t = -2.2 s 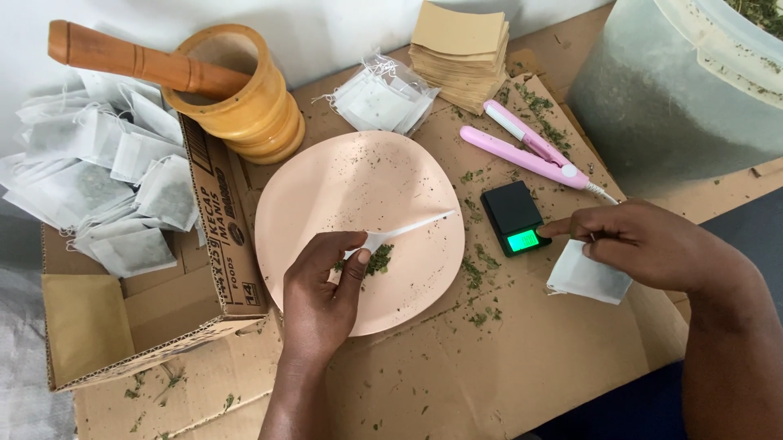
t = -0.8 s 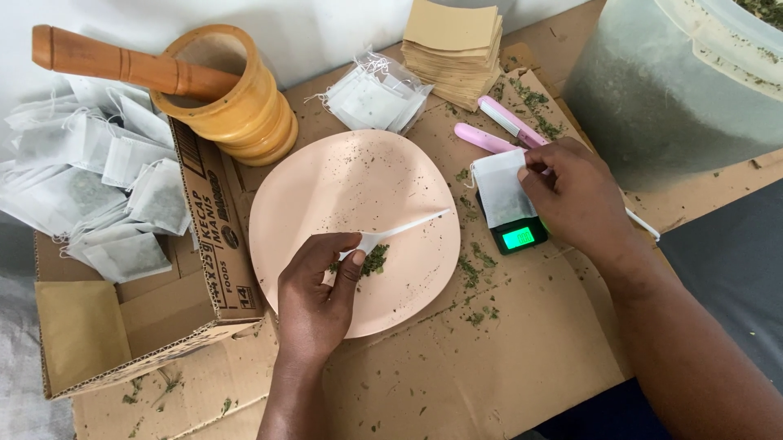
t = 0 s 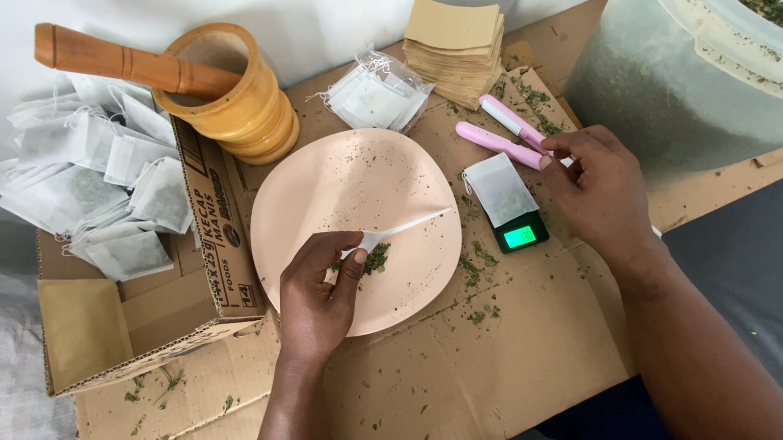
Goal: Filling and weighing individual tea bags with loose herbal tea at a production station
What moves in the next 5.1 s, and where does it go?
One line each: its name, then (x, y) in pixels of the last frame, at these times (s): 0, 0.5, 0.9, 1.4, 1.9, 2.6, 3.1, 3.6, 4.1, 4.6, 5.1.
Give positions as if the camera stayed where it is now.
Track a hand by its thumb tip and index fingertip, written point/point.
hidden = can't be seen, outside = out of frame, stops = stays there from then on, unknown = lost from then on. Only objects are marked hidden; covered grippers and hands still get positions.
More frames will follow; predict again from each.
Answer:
white filter tea bag: (500, 189) (500, 189) (500, 189) (500, 189) (500, 189) (500, 189) (496, 191) (438, 168) (290, 236) (284, 232) (269, 236)
white plastic spoon: (393, 231) (393, 231) (393, 231) (393, 231) (393, 231) (393, 231) (393, 231) (393, 231) (393, 231) (402, 227) (346, 213)
left hand: (358, 250)/(360, 238) (358, 251)/(360, 238) (358, 251)/(360, 238) (357, 251)/(360, 239) (358, 251)/(360, 239) (345, 246)/(345, 233) (342, 246)/(342, 233) (334, 250)/(323, 221) (299, 239)/(291, 234) (279, 235)/(289, 240) (267, 238)/(279, 244)
right hand: (549, 160)/(543, 142) (548, 158)/(544, 142) (548, 157)/(544, 142) (548, 161)/(544, 143) (549, 162)/(542, 146) (532, 162)/(524, 146) (502, 160)/(503, 145) (457, 153)/(453, 136) (317, 215)/(315, 196) (404, 233)/(401, 227) (330, 210)/(330, 208)

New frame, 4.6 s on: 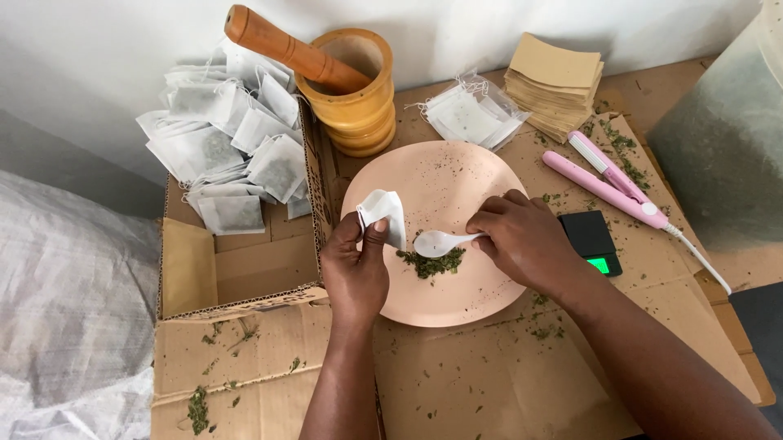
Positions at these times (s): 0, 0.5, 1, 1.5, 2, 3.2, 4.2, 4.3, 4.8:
white filter tea bag: (384, 218) (376, 217) (377, 218) (377, 219) (379, 219) (390, 221) (415, 228) (416, 227) (399, 215)
white plastic spoon: (462, 238) (414, 215) (413, 226) (432, 223) (437, 214) (454, 200) (444, 168) (441, 170) (459, 209)
left hand: (382, 219)/(389, 225) (376, 219)/(383, 226) (376, 220)/(385, 229) (377, 219)/(384, 230) (377, 220)/(385, 233) (383, 222)/(391, 228) (403, 232)/(409, 222) (402, 234)/(409, 222) (391, 225)/(400, 219)
right hand: (479, 241)/(476, 235) (419, 207)/(418, 205) (417, 211)/(416, 214) (440, 214)/(436, 213) (446, 209)/(441, 206) (466, 189)/(458, 190) (472, 151)/(456, 153) (469, 152)/(456, 154) (479, 214)/(467, 206)

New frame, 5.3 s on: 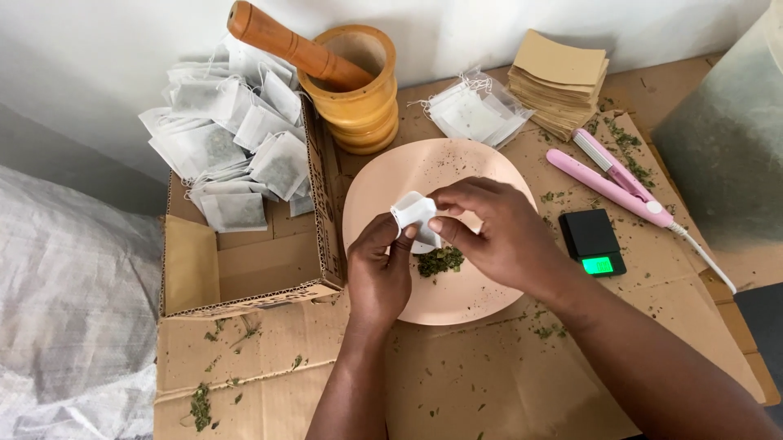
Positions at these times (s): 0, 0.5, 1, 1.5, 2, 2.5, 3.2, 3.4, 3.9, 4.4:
white filter tea bag: (417, 220) (428, 226) (500, 211) (625, 203) (615, 232) (608, 239) (610, 238) (607, 238) (574, 224) (535, 235)
left hand: (413, 223)/(420, 211) (416, 228)/(422, 216) (418, 228)/(422, 215) (410, 225)/(412, 215) (412, 226)/(413, 217) (412, 227)/(413, 216) (413, 227)/(413, 217) (415, 228)/(416, 218) (491, 265)/(490, 240) (519, 282)/(522, 248)
right hand: (438, 218)/(429, 205) (450, 220)/(440, 216) (523, 213)/(513, 203) (647, 207)/(642, 210) (639, 223)/(624, 221) (628, 225)/(629, 240) (627, 224)/(634, 243) (625, 223)/(639, 242) (605, 220)/(582, 214) (581, 237)/(558, 232)

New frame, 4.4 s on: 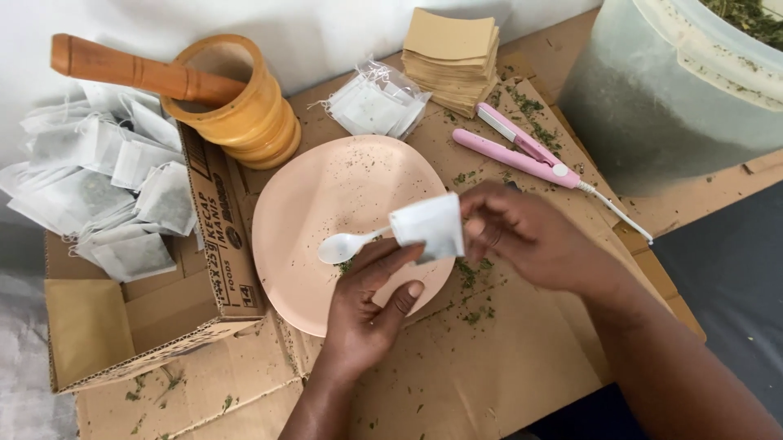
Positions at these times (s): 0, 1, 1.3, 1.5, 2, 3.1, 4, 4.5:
white filter tea bag: (428, 229) (396, 216) (398, 216) (414, 221) (484, 189) (503, 195) stops
left hand: (418, 282)/(419, 244) (394, 270)/(391, 236) (396, 271)/(394, 236) (412, 282)/(407, 239) (419, 290)/(420, 250) (394, 268)/(392, 239) (373, 255)/(363, 227) (372, 254)/(364, 228)
right hand: (472, 222)/(455, 220) (536, 226)/(529, 210) (535, 203)/(529, 199) (498, 215)/(492, 202) (494, 199)/(481, 173) (524, 193)/(521, 159) (525, 188)/(522, 161) (524, 181)/(523, 156)

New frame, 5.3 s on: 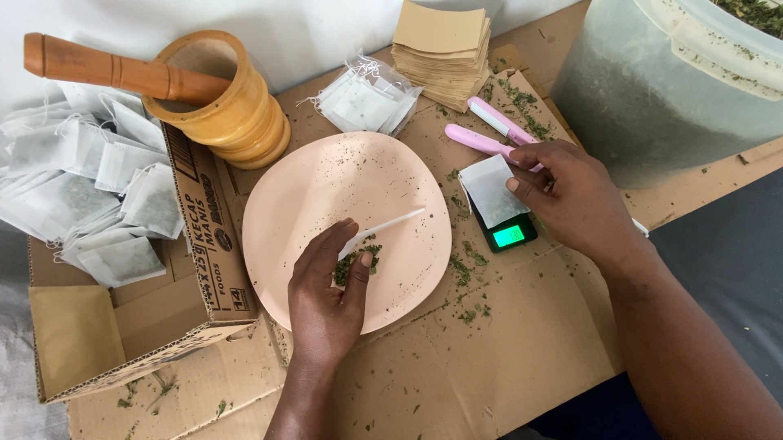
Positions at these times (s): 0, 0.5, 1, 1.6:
right hand: (515, 174)/(513, 150) (516, 172)/(515, 147) (507, 191)/(512, 163) (510, 181)/(503, 155)

